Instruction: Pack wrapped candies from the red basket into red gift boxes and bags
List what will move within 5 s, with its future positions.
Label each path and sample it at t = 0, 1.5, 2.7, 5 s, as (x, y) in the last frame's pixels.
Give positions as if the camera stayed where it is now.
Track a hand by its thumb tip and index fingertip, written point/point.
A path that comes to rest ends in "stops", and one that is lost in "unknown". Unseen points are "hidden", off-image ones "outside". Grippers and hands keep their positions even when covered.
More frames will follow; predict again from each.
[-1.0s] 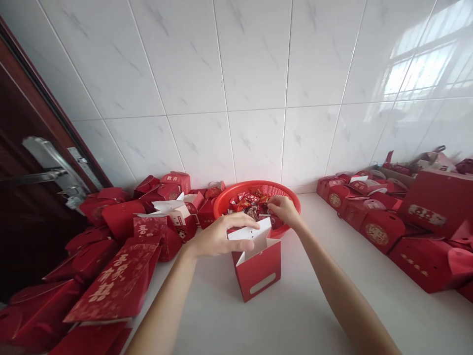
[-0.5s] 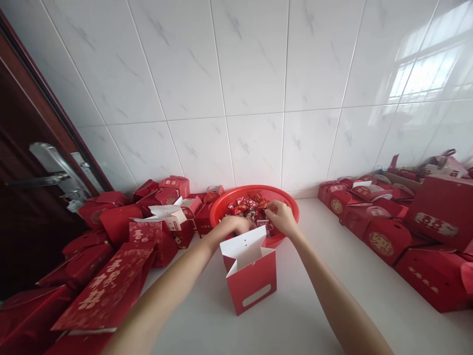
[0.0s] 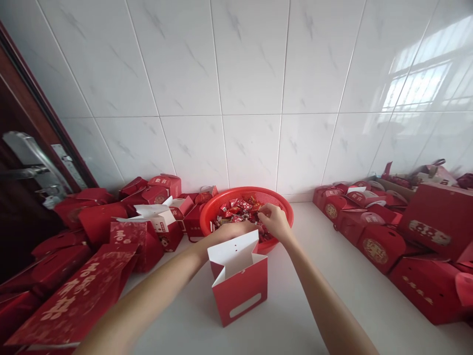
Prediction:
handful of wrapped candies: hidden (264, 210) (268, 206) (281, 199)
right hand: (261, 215)/(258, 214) (264, 209)/(263, 205) (265, 202)/(273, 208) (277, 197)/(281, 200)

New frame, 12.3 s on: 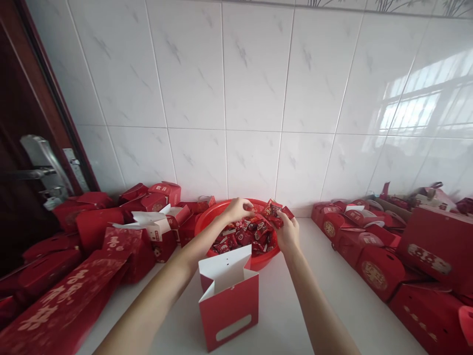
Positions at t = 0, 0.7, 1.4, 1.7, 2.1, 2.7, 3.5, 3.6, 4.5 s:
red gift box with oval window: (228, 301) (228, 301) (233, 296) stops
handful of wrapped candies: (278, 214) (259, 213) (248, 225) (240, 241) (241, 249) (241, 259) (243, 247) (238, 247) hidden
left hand: (258, 212)/(253, 209) (221, 256)/(233, 238) (216, 280)/(233, 258) (214, 277)/(227, 261) (216, 279)/(230, 257) (216, 279)/(236, 251) (221, 277)/(236, 254) (222, 277)/(234, 255) (221, 277)/(239, 251)
right hand: (276, 209)/(280, 211) (257, 204)/(260, 204) (240, 229)/(245, 217) (234, 245)/(233, 235) (234, 259)/(244, 256) (245, 267)/(239, 269) (239, 240)/(244, 242) (239, 246)/(235, 247) (239, 270)/(222, 289)

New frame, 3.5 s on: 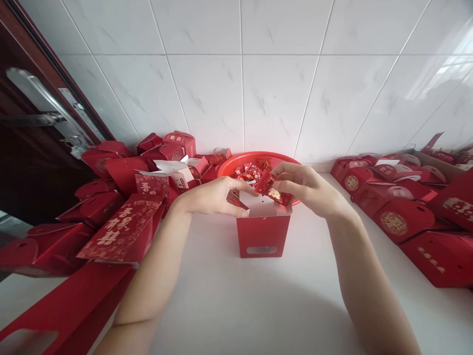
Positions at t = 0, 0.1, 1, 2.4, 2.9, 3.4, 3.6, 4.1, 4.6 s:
red gift box with oval window: (262, 229) (262, 229) (262, 229) (260, 233) (261, 233) (263, 234) (263, 229) (265, 227) (292, 256)
left hand: (251, 215)/(261, 198) (251, 215)/(259, 199) (251, 216)/(264, 196) (248, 220)/(265, 198) (250, 216)/(266, 195) (251, 217)/(269, 200) (252, 215)/(269, 198) (257, 211)/(266, 195) (242, 192)/(248, 181)
right hand: (270, 184)/(274, 186) (270, 190)/(264, 190) (267, 211)/(251, 225) unknown

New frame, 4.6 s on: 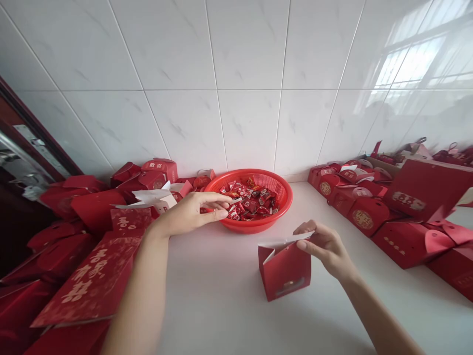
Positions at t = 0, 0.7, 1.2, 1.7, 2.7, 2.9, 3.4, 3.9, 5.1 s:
red gift box with oval window: (285, 268) (281, 270) (267, 220) (272, 228) (285, 254) (285, 253) (283, 254) (409, 274) hidden
left hand: (232, 213)/(236, 202) (265, 261)/(266, 254) (249, 197)/(251, 204) (255, 200)/(257, 202) (271, 228)/(274, 228) (271, 227)/(274, 218) (269, 231)/(273, 230) (255, 206)/(250, 203) (246, 212)/(247, 210)
right hand: (299, 240)/(301, 242) (294, 255)/(287, 248) (316, 226)/(295, 211) (293, 239)/(282, 217) (301, 228)/(291, 219) (297, 227)/(294, 212) (299, 226)/(299, 233) (463, 269)/(468, 272) (329, 254)/(322, 251)

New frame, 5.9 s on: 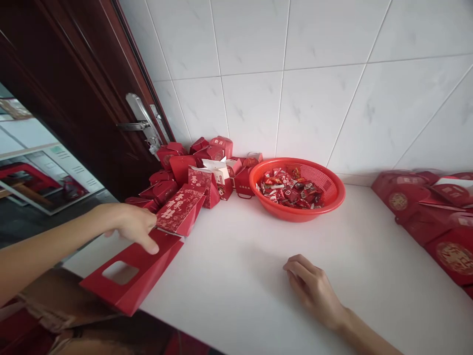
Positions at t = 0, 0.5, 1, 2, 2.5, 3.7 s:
red patterned gift bag with gold characters: (180, 209) (190, 213) (204, 219) (281, 240) stops
right hand: (293, 272)/(284, 276) (294, 272)/(285, 276) (292, 265)/(285, 262) (291, 259)/(297, 241) (291, 262)/(296, 236) (296, 262)/(302, 231)

